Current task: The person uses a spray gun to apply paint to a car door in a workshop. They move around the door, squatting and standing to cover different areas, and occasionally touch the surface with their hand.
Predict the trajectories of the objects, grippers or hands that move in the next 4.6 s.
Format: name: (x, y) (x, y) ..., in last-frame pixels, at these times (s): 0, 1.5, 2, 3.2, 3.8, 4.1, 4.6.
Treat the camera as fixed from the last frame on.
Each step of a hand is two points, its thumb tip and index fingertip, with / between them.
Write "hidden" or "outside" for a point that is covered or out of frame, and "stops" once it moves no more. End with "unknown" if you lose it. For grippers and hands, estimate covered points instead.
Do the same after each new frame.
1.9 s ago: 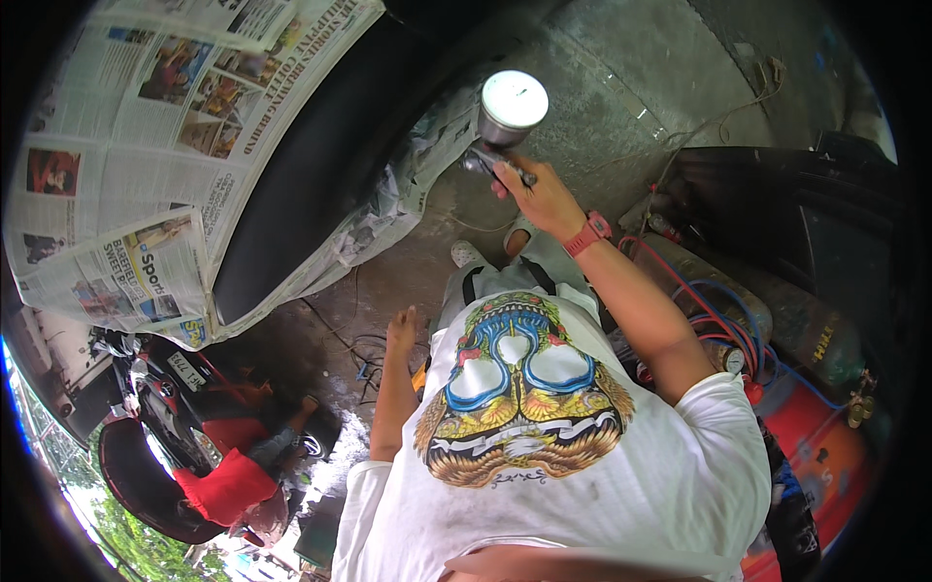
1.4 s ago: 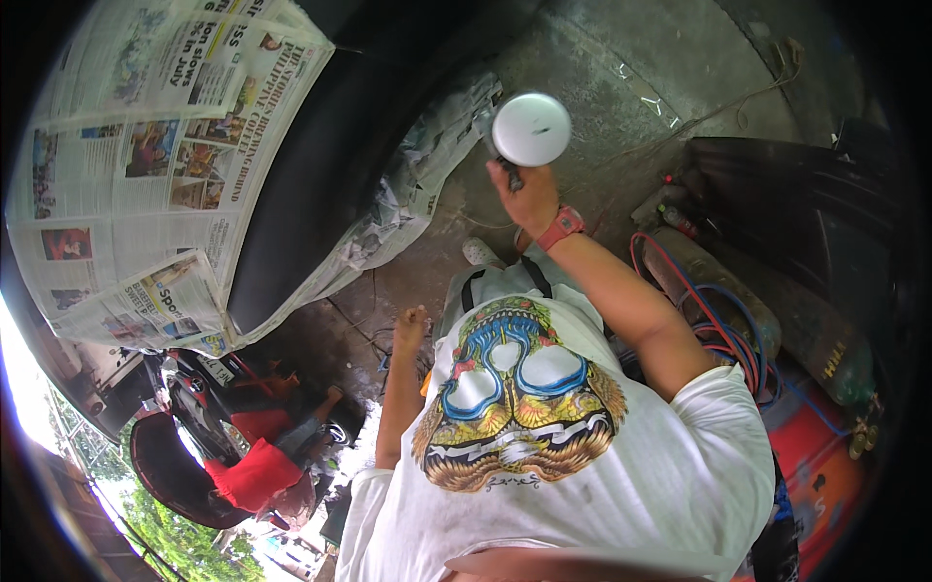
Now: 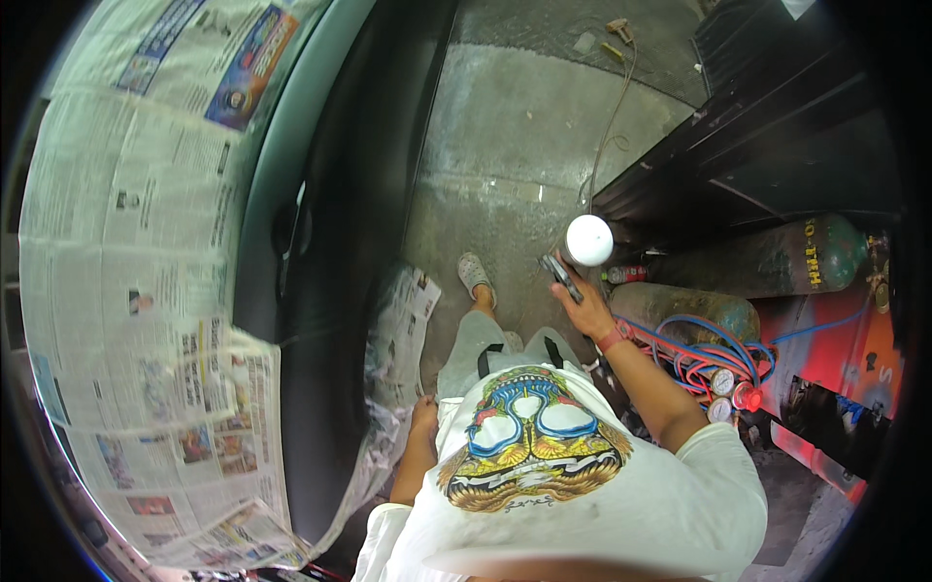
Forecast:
metal spray gun with white-lidded cup: (575, 258) outside outside outside outside outside outside
left hand: (432, 399)/(435, 396) (460, 86)/(454, 99) (467, 79)/(464, 92) (545, 74)/(549, 83) (563, 53)/(571, 67) (567, 58)/(576, 72) (554, 75)/(562, 88)
right hand: (553, 287)/(558, 254) outside/(607, 4) outside outside outside outside outside

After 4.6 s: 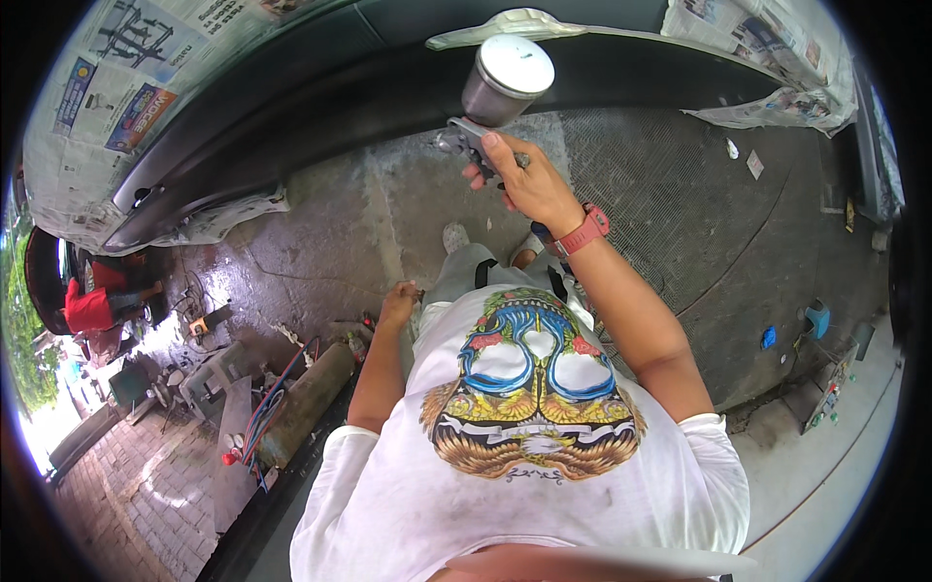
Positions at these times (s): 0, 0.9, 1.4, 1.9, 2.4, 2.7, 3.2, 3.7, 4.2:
metal spray gun with white-lidded cup: (486, 113) (631, 43) (412, 16) outside (578, 37) (418, 110) (578, 156) (547, 131) (718, 147)
left hand: (413, 281)/(415, 288) (383, 249)/(386, 257) (380, 257)/(383, 266) (381, 259)/(385, 265) (376, 253)/(379, 261) (375, 252)/(379, 260) (369, 261)/(372, 268) (380, 260)/(383, 267) (414, 292)/(412, 296)
right hand: (488, 131)/(467, 134) (636, 31)/(603, 54) outside/(407, 39) outside (576, 30)/(551, 54) (408, 136)/(405, 136) (546, 168)/(541, 159) (535, 151)/(519, 139) (719, 154)/(688, 145)

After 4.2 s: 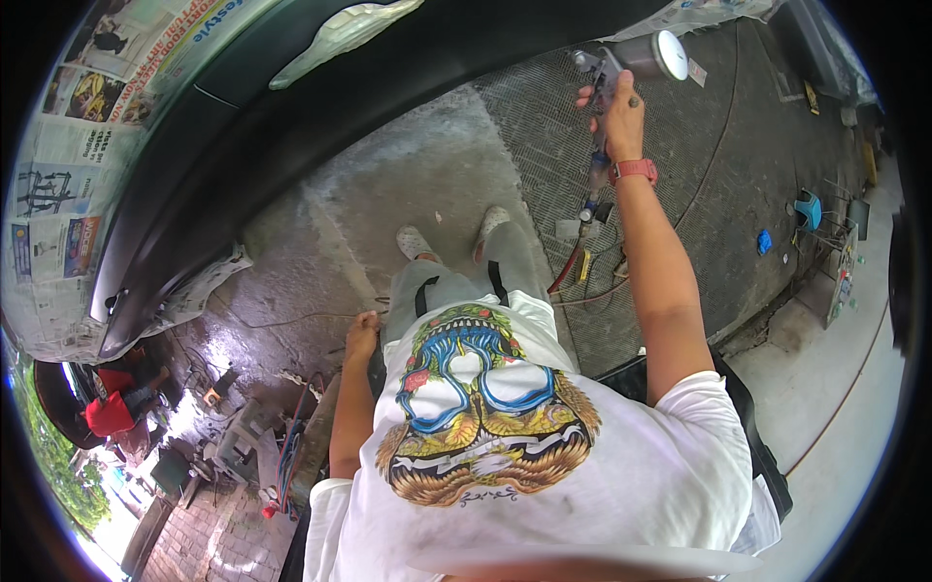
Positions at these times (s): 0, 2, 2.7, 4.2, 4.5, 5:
metal spray gun with white-lidded cup: (623, 64) (534, 136) (447, 208) (615, 329) (654, 240) (597, 199)
left hand: (373, 312)/(374, 314) (402, 336)/(397, 338) (416, 336)/(407, 337) (384, 260)/(380, 261) (446, 298)/(438, 296) (522, 306)/(513, 295)
right hand: (625, 71)/(590, 74) (517, 156)/(516, 147) (446, 229)/(444, 220) (621, 352)/(617, 335) (660, 262)/(658, 246) (582, 248)/(574, 199)

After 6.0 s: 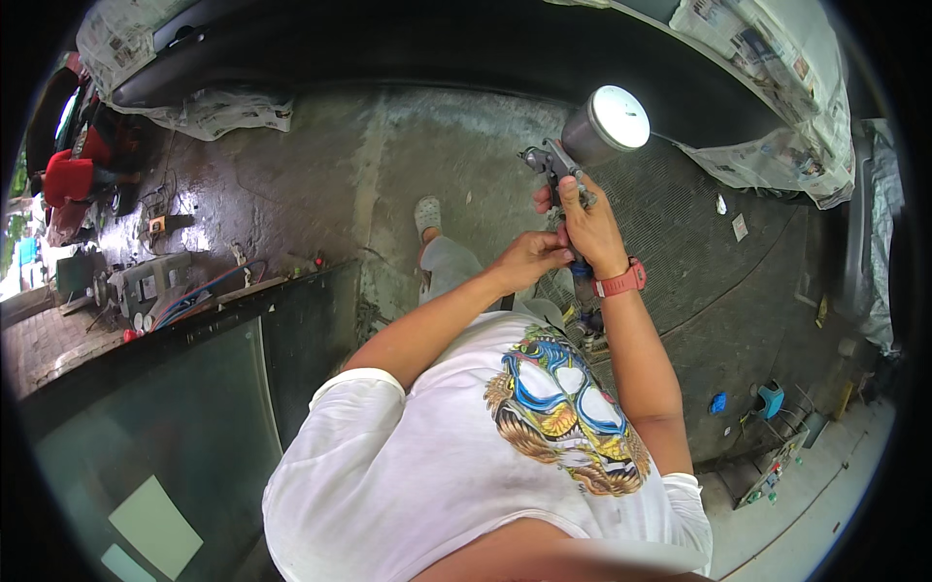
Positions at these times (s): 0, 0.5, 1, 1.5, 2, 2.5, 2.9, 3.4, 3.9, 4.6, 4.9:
metal spray gun with white-lidded cup: (578, 148) (475, 46) (492, 11) (505, 7) outside outside outside outside (539, 2) (526, 19) (518, 77)
left hand: (567, 256)/(576, 253) (431, 179)/(444, 166) (313, 216)/(312, 224) (310, 201)/(309, 200) (345, 227)/(342, 221) (349, 225)/(345, 219) (348, 225)/(345, 221) (355, 218)/(350, 213) (350, 232)/(346, 231) (350, 245)/(345, 244) (353, 269)/(346, 265)
right hand: (561, 174)/(553, 152) (437, 65)/(460, 56) (491, 7)/(476, 22) (515, 5)/(508, 0) (519, 3)/outside (514, 1)/outside outside outside (538, 1)/(515, 19) (529, 18)/(507, 32) (510, 80)/(501, 90)

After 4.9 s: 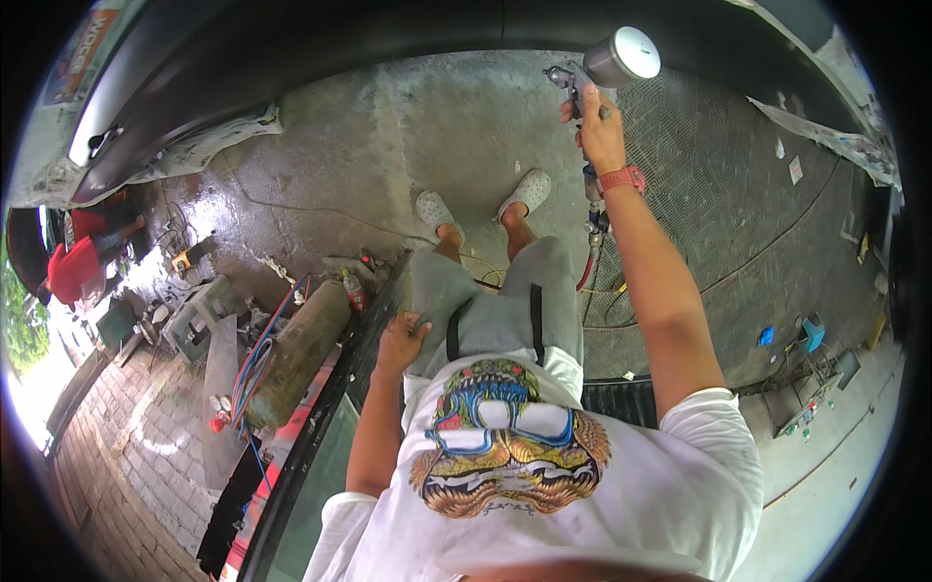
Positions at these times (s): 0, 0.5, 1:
metal spray gun with white-lidded cup: (594, 73) (523, 115) (541, 97)
left hand: (426, 326)/(416, 318) (422, 320)/(414, 301) (445, 305)/(428, 276)
right hand: (586, 83)/(569, 87) (501, 131)/(512, 117) (516, 101)/(530, 97)

